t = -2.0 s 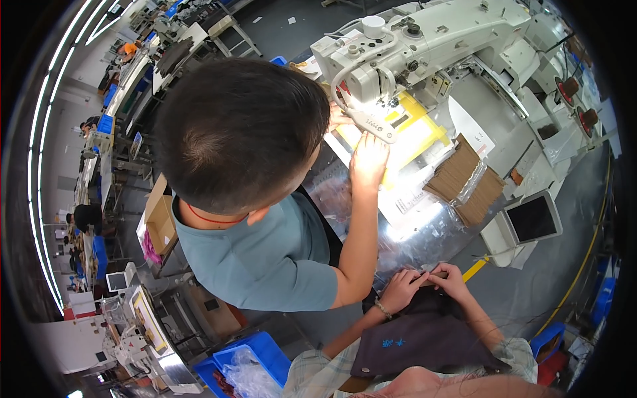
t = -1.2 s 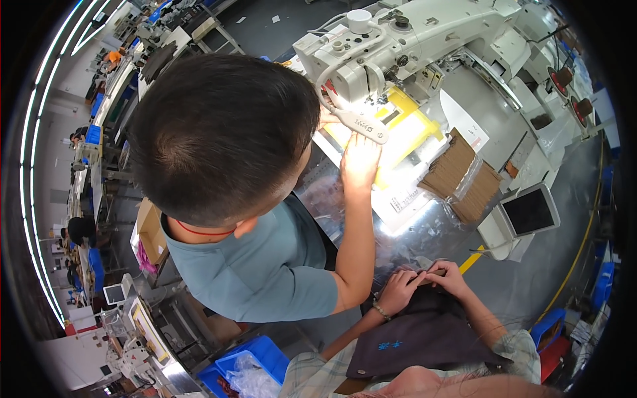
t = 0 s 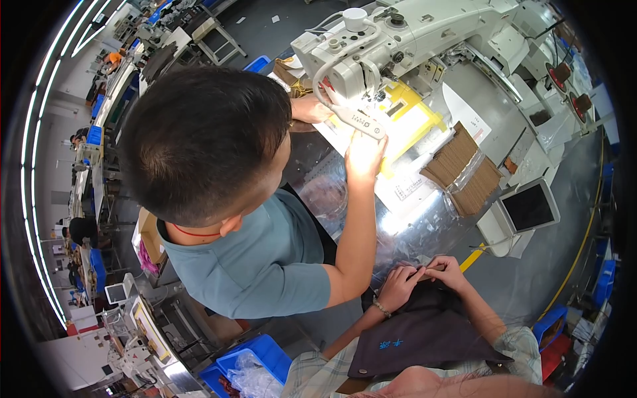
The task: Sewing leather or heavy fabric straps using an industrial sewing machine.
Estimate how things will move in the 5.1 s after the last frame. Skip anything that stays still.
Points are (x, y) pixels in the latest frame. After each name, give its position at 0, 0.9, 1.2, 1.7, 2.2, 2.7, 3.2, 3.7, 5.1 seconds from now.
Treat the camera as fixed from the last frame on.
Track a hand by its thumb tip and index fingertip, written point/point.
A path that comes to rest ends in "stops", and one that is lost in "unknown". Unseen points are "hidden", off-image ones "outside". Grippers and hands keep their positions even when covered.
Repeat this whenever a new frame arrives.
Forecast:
brown webbing strap piece: (424, 275) (425, 273) (424, 273) (424, 273) (424, 273) (423, 273) (425, 269) (423, 268) (430, 255)

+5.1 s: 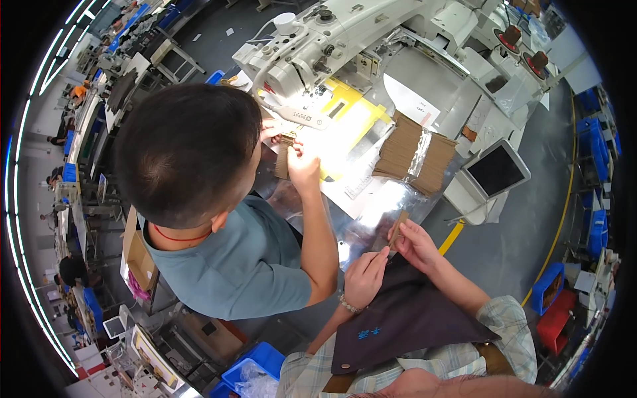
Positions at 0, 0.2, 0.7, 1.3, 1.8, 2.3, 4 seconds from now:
brown webbing strap piece: (396, 232) (395, 236) (393, 241) (391, 240) (389, 243) (390, 243) (390, 248)
left hand: (385, 259)/(387, 248) (382, 257)/(383, 246) (383, 254)/(385, 239) stops
right hand: (402, 225)/(394, 228) (403, 225)/(398, 225) (399, 232)/(394, 230) (393, 234)/(389, 232) stops

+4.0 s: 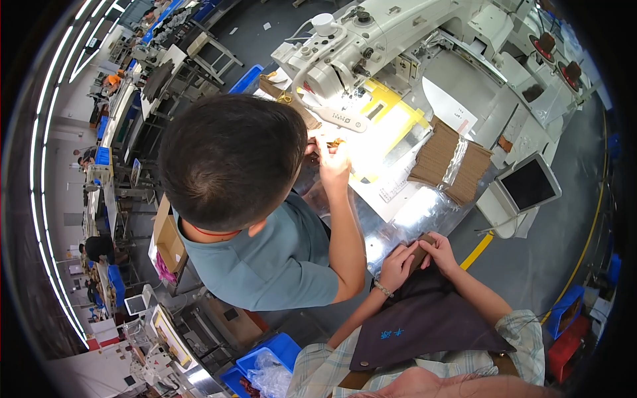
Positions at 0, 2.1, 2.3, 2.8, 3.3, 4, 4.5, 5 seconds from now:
brown webbing strap piece: (418, 254) (420, 253) (420, 253) (420, 253) (422, 249) (420, 278) (434, 273) (436, 261)
left hand: (412, 256)/(417, 241) (412, 255)/(417, 241) (412, 255)/(417, 241) (412, 256)/(417, 241) (415, 258)/(416, 242) (418, 289)/(417, 269) (432, 284)/(429, 266) (438, 270)/(430, 256)
right hand: (422, 242)/(421, 245) (421, 242)/(420, 244) (422, 241)/(421, 244) (421, 241)/(419, 243) (420, 242)/(417, 240) (423, 265)/(421, 262) (438, 260)/(436, 256) (439, 248)/(437, 245)

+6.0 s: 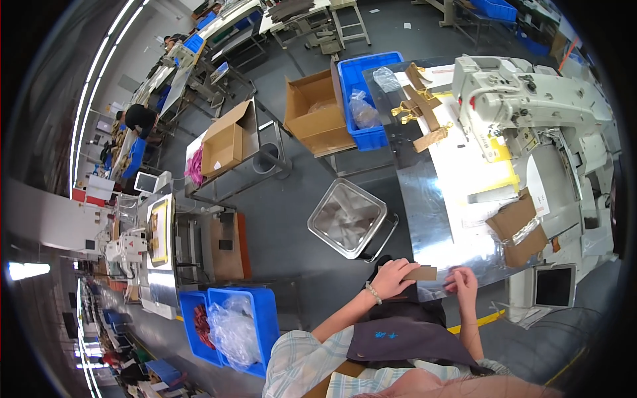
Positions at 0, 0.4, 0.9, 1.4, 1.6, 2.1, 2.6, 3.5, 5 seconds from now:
brown webbing strap piece: (418, 274) (417, 274) (424, 213) (410, 177) (410, 178) (417, 201) (426, 196) (432, 201) (432, 201)
clear plastic bag of hardware: (363, 110) (363, 110) (363, 110) (363, 110) (363, 110) (363, 110) (363, 110) (366, 125) (370, 130)
left hand: (413, 281)/(419, 264) (403, 276)/(415, 261) (420, 212)/(432, 197) (409, 177)/(425, 168) (409, 176)/(424, 170) (415, 184)/(434, 185) (412, 182)/(427, 183) (370, 115)/(372, 115) (370, 134)/(370, 129)
right hand: (456, 273)/(454, 273) (486, 293)/(486, 292) (468, 290)/(469, 293) (463, 286)/(460, 287) (463, 284)/(458, 289) (462, 308)/(462, 314) (471, 308)/(471, 314) (471, 288)/(477, 288) (449, 224)/(452, 222)

